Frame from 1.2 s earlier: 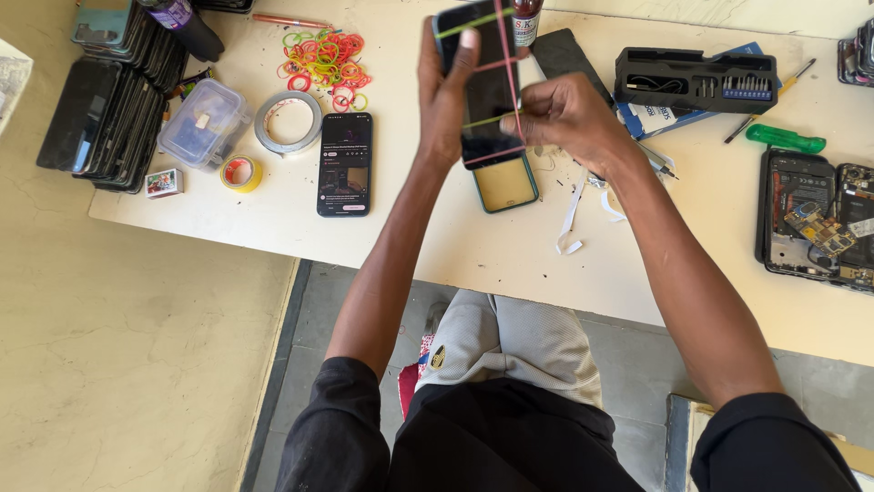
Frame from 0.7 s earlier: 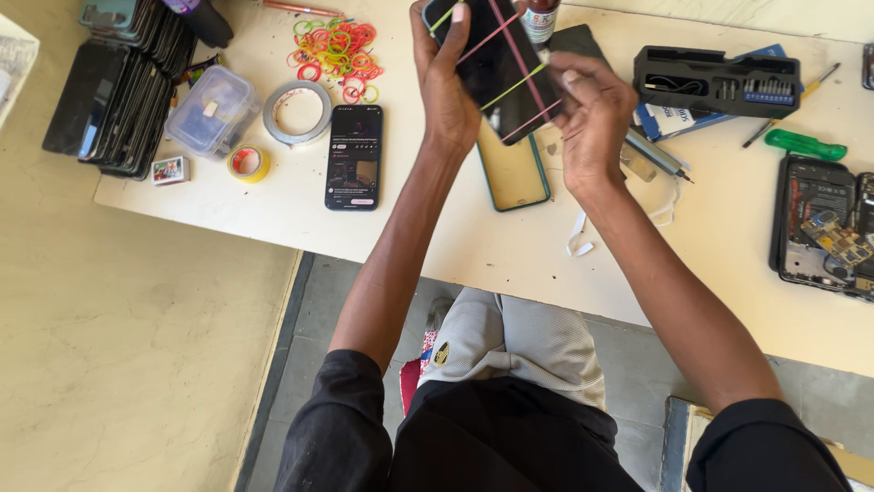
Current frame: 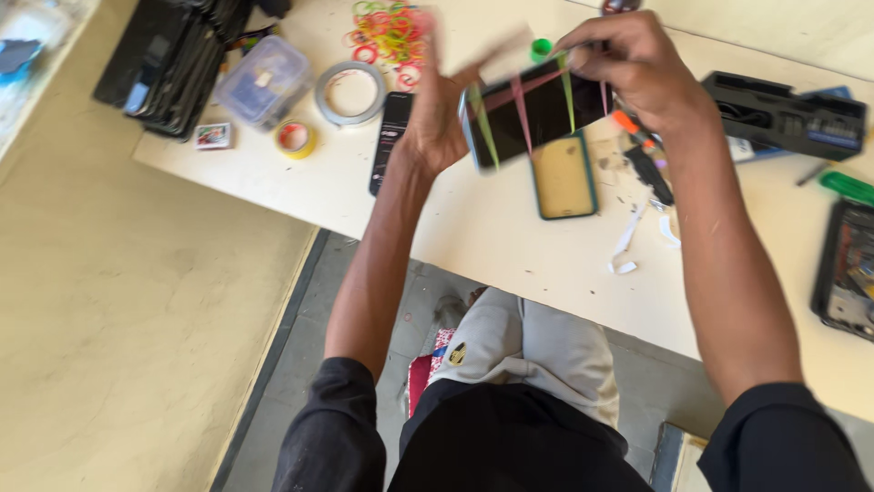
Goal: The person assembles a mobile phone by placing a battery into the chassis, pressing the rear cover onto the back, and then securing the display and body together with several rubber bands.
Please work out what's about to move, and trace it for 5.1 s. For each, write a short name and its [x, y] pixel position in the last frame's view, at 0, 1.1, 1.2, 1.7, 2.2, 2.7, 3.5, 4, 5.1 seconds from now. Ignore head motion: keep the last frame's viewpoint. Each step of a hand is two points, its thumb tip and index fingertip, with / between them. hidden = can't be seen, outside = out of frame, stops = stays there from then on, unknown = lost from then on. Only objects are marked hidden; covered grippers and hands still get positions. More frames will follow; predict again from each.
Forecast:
light blue smartphone wrapped in rubber bands: [537, 107] [372, 63] [371, 63] [377, 72] [513, 74] [583, 102] [588, 94] [609, 98] [581, 75]
red rubber band: hidden [451, 43] [445, 42] [432, 31] [566, 40] [633, 77] [635, 90] [652, 49] [604, 88]
left hand: [428, 21]/[513, 42] [381, 37]/[389, 19] [382, 35]/[390, 19] [404, 50]/[401, 33] [542, 53]/[531, 66] [629, 88]/[614, 98] [625, 88]/[619, 89] [631, 86]/[642, 57] [568, 33]/[577, 23]
right hand: [561, 65]/[556, 56] [450, 26]/[451, 16] [447, 28]/[448, 13] [437, 15]/[436, 10] [600, 23]/[615, 16] [639, 80]/[643, 61] [636, 99]/[639, 78] [681, 68]/[680, 56] [587, 144]/[584, 113]

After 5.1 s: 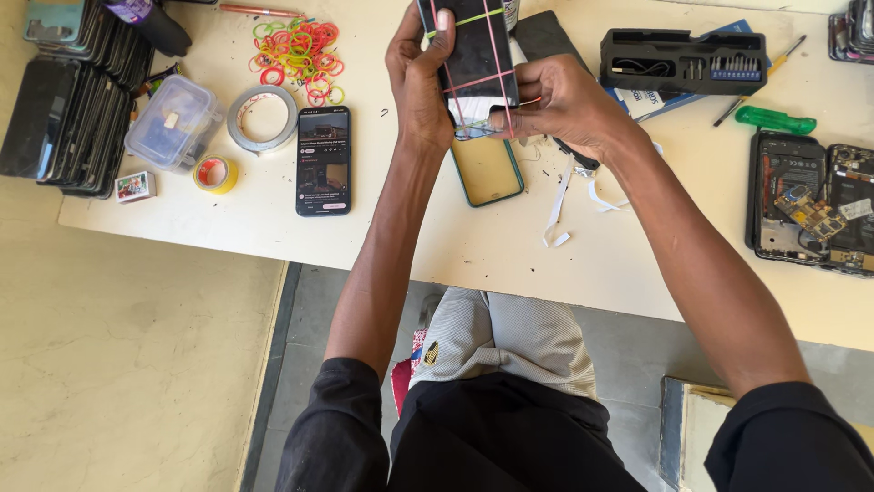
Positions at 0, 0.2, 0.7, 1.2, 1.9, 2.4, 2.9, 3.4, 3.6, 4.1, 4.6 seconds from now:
light blue smartphone wrapped in rubber bands: [472, 57] [466, 56] [489, 55] [560, 47] [622, 34] [506, 77] [490, 87] [488, 94] [481, 90] [484, 79] [492, 81]
green-edged translucent phone case: [485, 153] [485, 153] [485, 153] [485, 153] [487, 109] [488, 98] [484, 88] [484, 93] [479, 90] [481, 80] [490, 81]
red rubber band: [498, 66] [492, 59] [510, 54] [537, 54] [598, 30] [523, 68] [507, 76] [500, 84] [495, 80] [496, 71] [501, 74]
left hand: [447, 19]/[455, 7] [435, 17]/[445, 12] [475, 37]/[471, 18] [447, 73]/[435, 64] [458, 53]/[452, 53] [447, 40]/[464, 27] [476, 62]/[465, 32] [457, 55]/[460, 38] [445, 53]/[456, 47] [441, 53]/[445, 45] [442, 43]/[454, 11]
right hand: [495, 125]/[488, 94] [510, 84]/[507, 58] [484, 131]/[499, 52] [623, 62]/[511, 72] [647, 72]/[585, 37] [502, 139]/[540, 53] [481, 148]/[526, 68] [505, 111]/[516, 87] [517, 131]/[515, 121] [491, 145]/[519, 90] [492, 143]/[513, 91]

